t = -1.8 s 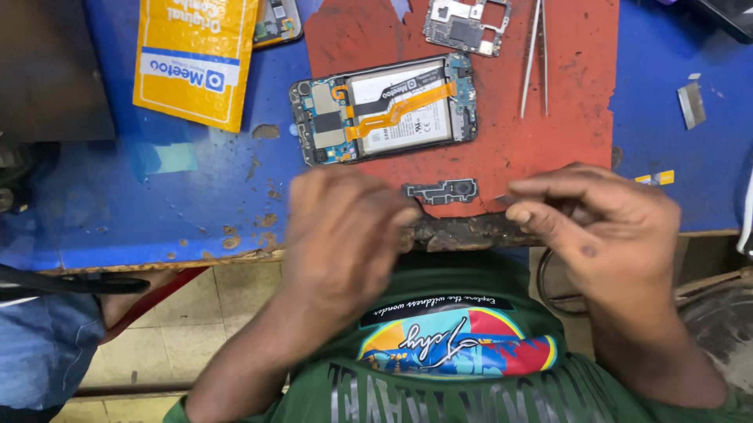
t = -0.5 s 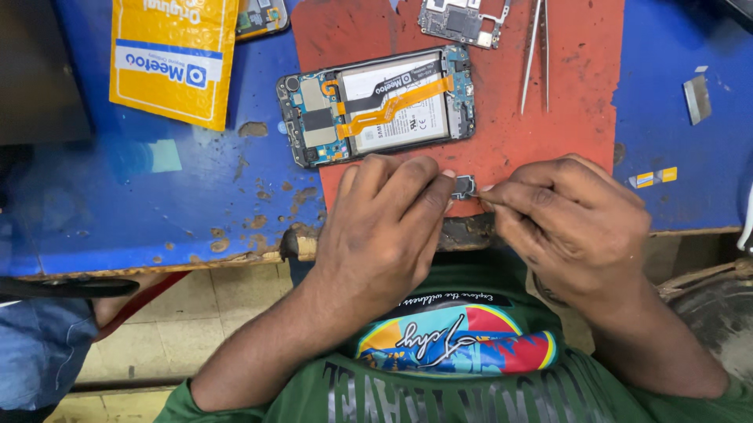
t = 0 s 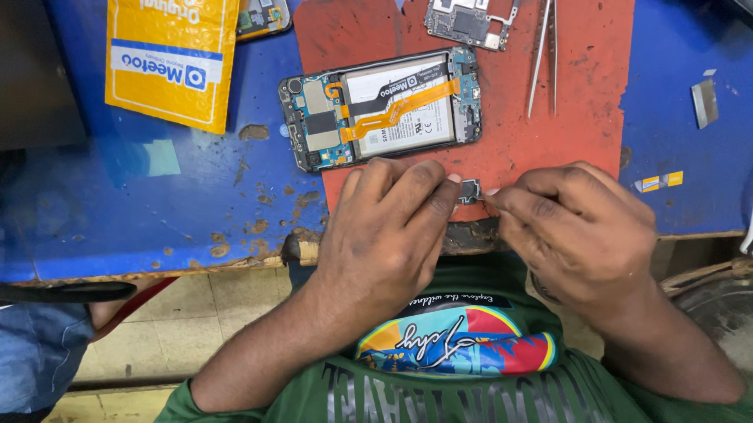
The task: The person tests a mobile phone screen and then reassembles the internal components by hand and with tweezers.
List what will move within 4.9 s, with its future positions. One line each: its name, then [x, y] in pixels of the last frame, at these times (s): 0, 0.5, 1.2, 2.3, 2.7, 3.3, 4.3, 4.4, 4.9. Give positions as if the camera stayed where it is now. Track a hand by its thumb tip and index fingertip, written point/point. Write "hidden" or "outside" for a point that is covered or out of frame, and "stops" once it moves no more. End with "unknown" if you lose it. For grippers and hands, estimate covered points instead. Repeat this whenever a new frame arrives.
left hand: [442, 222]/[454, 179] [437, 226]/[456, 174] [441, 221]/[455, 176] [441, 217]/[455, 180] [441, 216]/[453, 180] [430, 227]/[440, 197] [435, 228]/[447, 196] [437, 225]/[448, 197] [438, 222]/[452, 192]
right hand: [504, 208]/[500, 189] [497, 215]/[492, 191] [506, 222]/[489, 203] [507, 223]/[485, 202] [501, 228]/[489, 201] [500, 217]/[486, 192] [490, 217]/[479, 200] [489, 219]/[480, 201] [484, 216]/[484, 202]

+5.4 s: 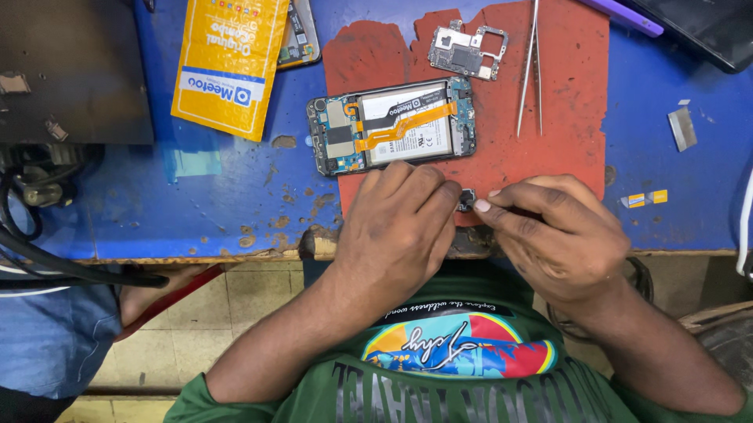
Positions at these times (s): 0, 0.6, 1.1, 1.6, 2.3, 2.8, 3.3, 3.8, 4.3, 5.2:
small black speaker: [466, 197] [457, 195] [464, 196] [473, 207] [462, 212] [456, 214] [427, 206] [421, 206] [416, 206] [427, 215]
metal tweezers: [532, 65] [532, 65] [532, 65] [532, 65] [532, 65] [532, 65] [532, 65] [564, 74] [581, 71] [547, 201]
left hand: [450, 220]/[457, 193] [447, 198]/[448, 184] [453, 198]/[449, 193] [462, 219]/[466, 192] [452, 219]/[457, 198] [448, 219]/[456, 198] [418, 216]/[425, 187] [403, 213]/[412, 191] [397, 212]/[410, 188] [409, 216]/[423, 199]
right hand: [487, 215]/[484, 202] [528, 198]/[520, 179] [474, 203]/[483, 178] [485, 214]/[494, 190] [477, 223]/[490, 199] [470, 232]/[497, 212] [590, 131]/[589, 125] [568, 103]/[580, 57] [591, 118]/[594, 93] [485, 210]/[510, 198]

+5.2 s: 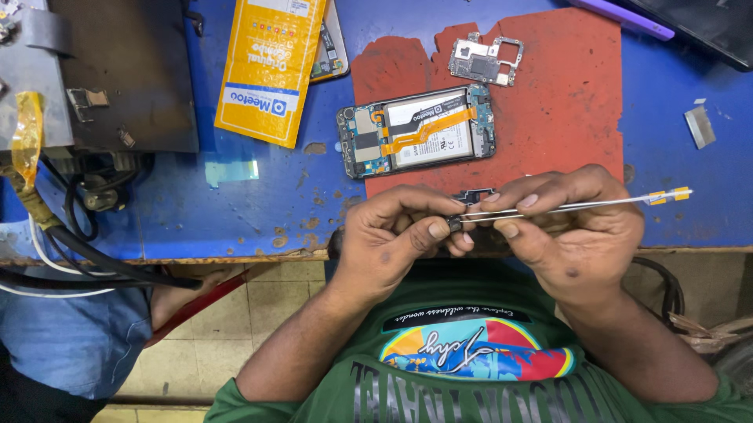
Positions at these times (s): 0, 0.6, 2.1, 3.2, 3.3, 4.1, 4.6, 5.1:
small black speaker: [454, 223] [454, 225] [446, 222] [438, 218] [438, 218] [436, 208] [417, 188] [436, 200]
metal tweezers: [573, 207] [569, 204] [573, 228] [662, 174] [669, 170] [589, 134] stops
purple toothbrush: [621, 16] [621, 16] [621, 16] [621, 16] [621, 16] [561, 10] [495, 202] [519, 205]
left hand: [439, 224]/[452, 208] [440, 226]/[452, 211] [430, 224]/[448, 206] [421, 220]/[436, 196] [422, 219]/[436, 195] [421, 219]/[425, 197] [405, 198]/[413, 170] [431, 210]/[437, 186]
right hand: [512, 217]/[536, 205] [512, 218]/[536, 207] [508, 238]/[532, 227] [598, 158]/[620, 150] [615, 154]/[642, 150] [587, 87]/[602, 66] [495, 218]/[490, 201] [521, 217]/[521, 201]

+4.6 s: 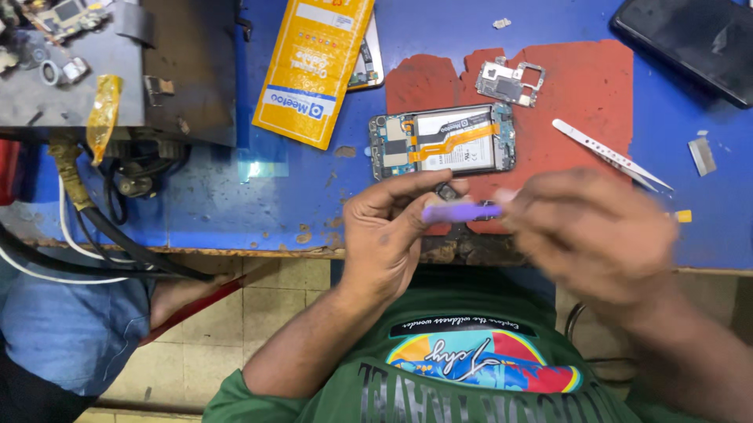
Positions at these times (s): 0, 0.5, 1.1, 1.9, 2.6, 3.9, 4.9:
small black speaker: [447, 193] [463, 205] [482, 219] [486, 214] hidden hidden hidden
purple toothbrush: [518, 211] [544, 214] [605, 213] [588, 227] [537, 238] [534, 229] [533, 237]
left hand: [436, 201]/[444, 177] [457, 215]/[464, 194] [472, 219]/[480, 199] [478, 216]/[483, 199] [456, 202]/[460, 200] [465, 201]/[457, 202] [453, 199]/[453, 197]
right hand: [521, 223]/[520, 206] [543, 225]/[546, 209] [578, 220]/[587, 211] [565, 231]/[572, 218] [513, 235]/[523, 230] [514, 234]/[522, 222] [507, 243]/[516, 224]

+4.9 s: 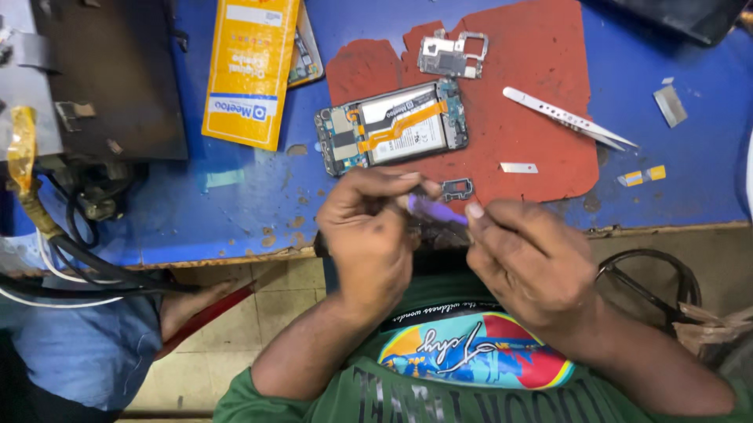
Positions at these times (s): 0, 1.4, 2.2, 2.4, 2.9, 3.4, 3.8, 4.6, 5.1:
small black speaker: hidden hidden [415, 182] [422, 186] [426, 188] [422, 170] [418, 163] hidden hidden
purple toothbrush: [482, 226] [481, 217] [569, 185] [579, 170] [611, 97] [556, 167] [557, 170] [513, 203] [515, 206]
left hand: [414, 189]/[412, 188] [422, 188]/[415, 189] [404, 183]/[405, 169] [409, 189]/[413, 172] [416, 193]/[424, 164] [413, 183]/[417, 149] [419, 184]/[416, 138] [445, 206]/[457, 180] [426, 200]/[450, 179]
right hand: [471, 231]/[475, 210] [476, 220]/[483, 211] [557, 193]/[574, 190] [573, 173]/[593, 171] [619, 122]/[621, 101] [543, 161]/[549, 148] [543, 167]/[551, 151] [505, 211]/[508, 199] [505, 199]/[509, 198]

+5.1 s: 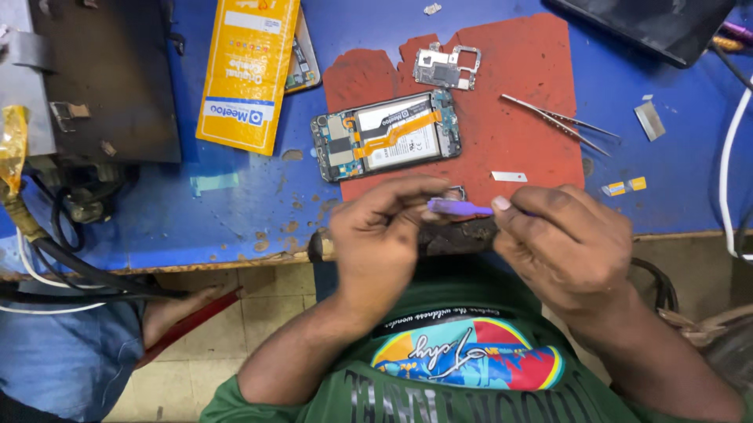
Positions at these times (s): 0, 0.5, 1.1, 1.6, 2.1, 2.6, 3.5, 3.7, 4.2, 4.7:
small black speaker: hidden hidden hidden hidden [428, 181] [436, 188] [449, 200] [447, 200] [455, 198] hidden
purple toothbrush: [508, 215] [507, 216] [510, 214] [507, 201] [617, 96] [630, 74] stops
left hand: [422, 207]/[446, 187] [422, 207]/[446, 177] [431, 196]/[444, 157] [446, 192]/[450, 151] [422, 191]/[415, 146] [448, 219]/[460, 207] [426, 229]/[434, 200] [426, 231]/[433, 201] [434, 227]/[430, 195] [425, 229]/[433, 196]
right hand: [499, 208]/[503, 206] [494, 211]/[500, 209] [493, 206]/[502, 206] [500, 200]/[506, 201] [628, 124]/[622, 102] [484, 221]/[483, 203] [474, 217]/[462, 195] [475, 218]/[462, 195] [498, 216]/[481, 191] [468, 218]/[469, 191]

